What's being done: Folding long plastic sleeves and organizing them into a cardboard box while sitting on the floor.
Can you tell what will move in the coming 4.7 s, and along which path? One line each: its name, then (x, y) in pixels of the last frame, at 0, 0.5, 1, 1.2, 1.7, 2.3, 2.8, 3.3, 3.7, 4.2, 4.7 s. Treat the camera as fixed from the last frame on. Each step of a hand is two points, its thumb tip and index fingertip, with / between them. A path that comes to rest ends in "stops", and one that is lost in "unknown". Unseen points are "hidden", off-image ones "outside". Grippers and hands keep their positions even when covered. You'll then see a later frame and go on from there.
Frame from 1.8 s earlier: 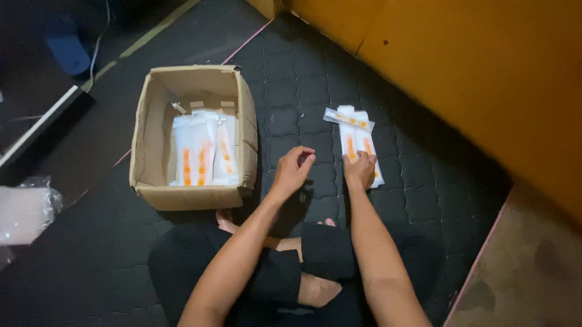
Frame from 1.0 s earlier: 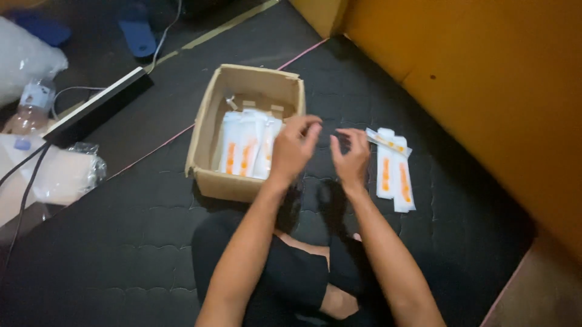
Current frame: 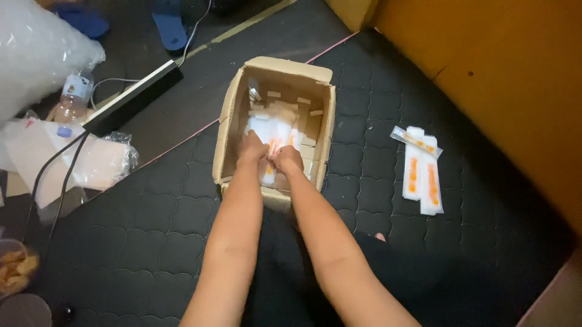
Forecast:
clear plastic sleeve with orange print: (275, 148) (284, 132) (283, 147) (302, 158) (388, 182) (383, 204) (375, 185) (371, 186) (370, 184) (374, 178) (380, 175)
left hand: (265, 147)/(253, 137) (279, 125)/(277, 131) (259, 162)/(252, 159) (282, 129)/(276, 129) (363, 170)/(383, 163) (367, 200)/(361, 202) (339, 178)/(336, 175) (331, 175)/(330, 171) (329, 174)/(328, 169) (332, 168)/(331, 160) (329, 167)/(336, 163)
right hand: (272, 159)/(273, 159) (284, 131)/(291, 134) (288, 147)/(284, 150) (300, 150)/(297, 155) (389, 190)/(383, 191) (403, 209)/(399, 207) (420, 191)/(412, 183) (420, 192)/(412, 184) (421, 191)/(413, 183) (426, 190)/(420, 179) (434, 186)/(423, 181)

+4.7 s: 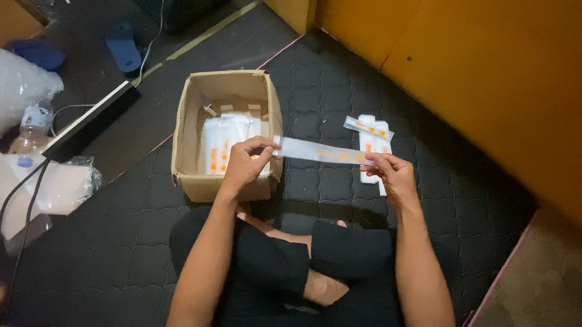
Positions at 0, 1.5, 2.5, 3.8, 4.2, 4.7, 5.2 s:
clear plastic sleeve with orange print: (324, 153) (321, 157) (340, 171) (324, 167) (319, 169) stops
left hand: (274, 150)/(280, 146) (277, 149)/(279, 146) (296, 178)/(300, 175) (323, 118)/(337, 126) (318, 123)/(322, 135) stops
right hand: (376, 156)/(369, 155) (366, 163)/(365, 160) (378, 156)/(379, 155) (316, 198)/(315, 193) (315, 205)/(312, 201) (312, 206)/(308, 199) (313, 208)/(307, 200)

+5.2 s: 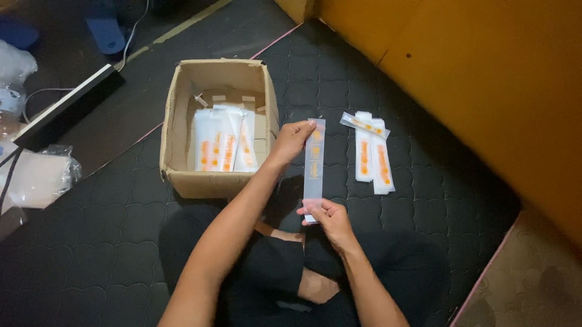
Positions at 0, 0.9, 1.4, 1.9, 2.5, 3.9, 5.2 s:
clear plastic sleeve with orange print: (314, 170) (313, 170) (319, 162) (348, 165) (325, 173) (310, 173) (310, 169)
left hand: (314, 122)/(318, 134) (312, 123)/(316, 135) (320, 140)/(323, 147) (336, 200)/(340, 197) (326, 148)/(323, 161) (316, 141)/(317, 147) (307, 135)/(312, 141)
right hand: (310, 207)/(304, 199) (308, 206)/(303, 200) (337, 189)/(331, 186) (349, 139)/(348, 128) (326, 156)/(327, 152) (303, 219)/(300, 215) (312, 215)/(310, 212)

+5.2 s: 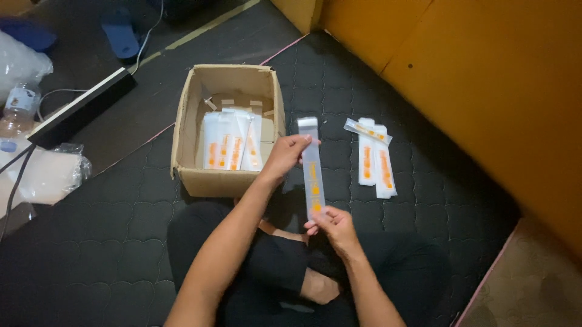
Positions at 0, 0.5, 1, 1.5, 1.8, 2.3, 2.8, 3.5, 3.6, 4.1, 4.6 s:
clear plastic sleeve with orange print: (312, 171) (321, 155) (326, 159) (329, 159) (332, 159) (348, 172) (334, 163) (329, 164) (329, 162) (327, 166) (321, 168)
left hand: (310, 137)/(314, 144) (291, 142)/(290, 146) (292, 155)/(293, 153) (292, 153)/(293, 152) (295, 153)/(297, 150) (308, 163)/(313, 160) (298, 156)/(301, 156) (297, 156)/(300, 157) (296, 156)/(300, 157) (296, 156)/(298, 158) (298, 144)/(298, 147)
right hand: (313, 215)/(311, 213) (369, 175)/(367, 174) (376, 167)/(374, 162) (378, 165)/(377, 159) (366, 172)/(356, 176) (326, 167)/(327, 170) (378, 165)/(379, 167) (370, 168)/(380, 152) (371, 169)/(369, 162) (355, 183)/(357, 170) (332, 197)/(344, 167)

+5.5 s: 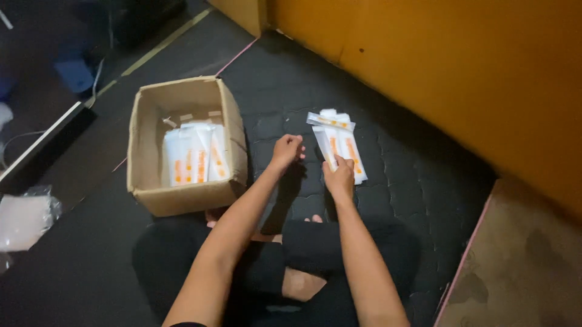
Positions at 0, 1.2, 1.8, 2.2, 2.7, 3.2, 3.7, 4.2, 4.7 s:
left hand: (301, 138)/(301, 141) (313, 127)/(312, 123) (310, 134)/(311, 129) (313, 135)/(313, 126) (311, 136)/(312, 126) (311, 135)/(311, 131) (318, 144)/(317, 131) (210, 120)/(207, 119) (211, 164)/(212, 160)
right hand: (325, 163)/(336, 156) (328, 165)/(327, 160) (311, 175)/(314, 164) (318, 175)/(326, 167) (324, 169)/(332, 165) (326, 166)/(335, 163) (328, 155)/(337, 152) (244, 149)/(245, 145) (223, 178)/(229, 170)

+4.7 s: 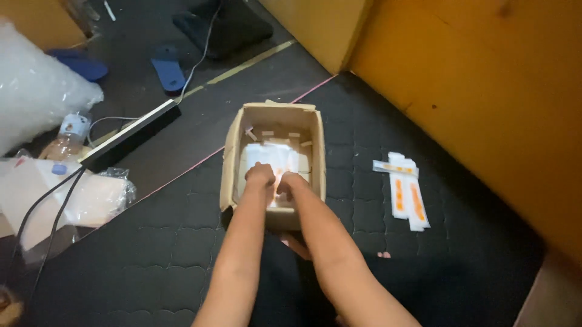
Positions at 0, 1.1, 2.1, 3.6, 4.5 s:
clear plastic sleeve with orange print: (279, 178) (292, 153) (378, 209) (366, 211) (368, 214)
left hand: (269, 179)/(268, 175) (298, 146)/(297, 144) (345, 204)/(347, 202) (337, 205)/(339, 206) (334, 209)/(338, 213)
right hand: (277, 194)/(282, 188) (300, 163)/(300, 169) (416, 211)/(414, 208) (402, 211)/(403, 207) (406, 216)/(404, 214)

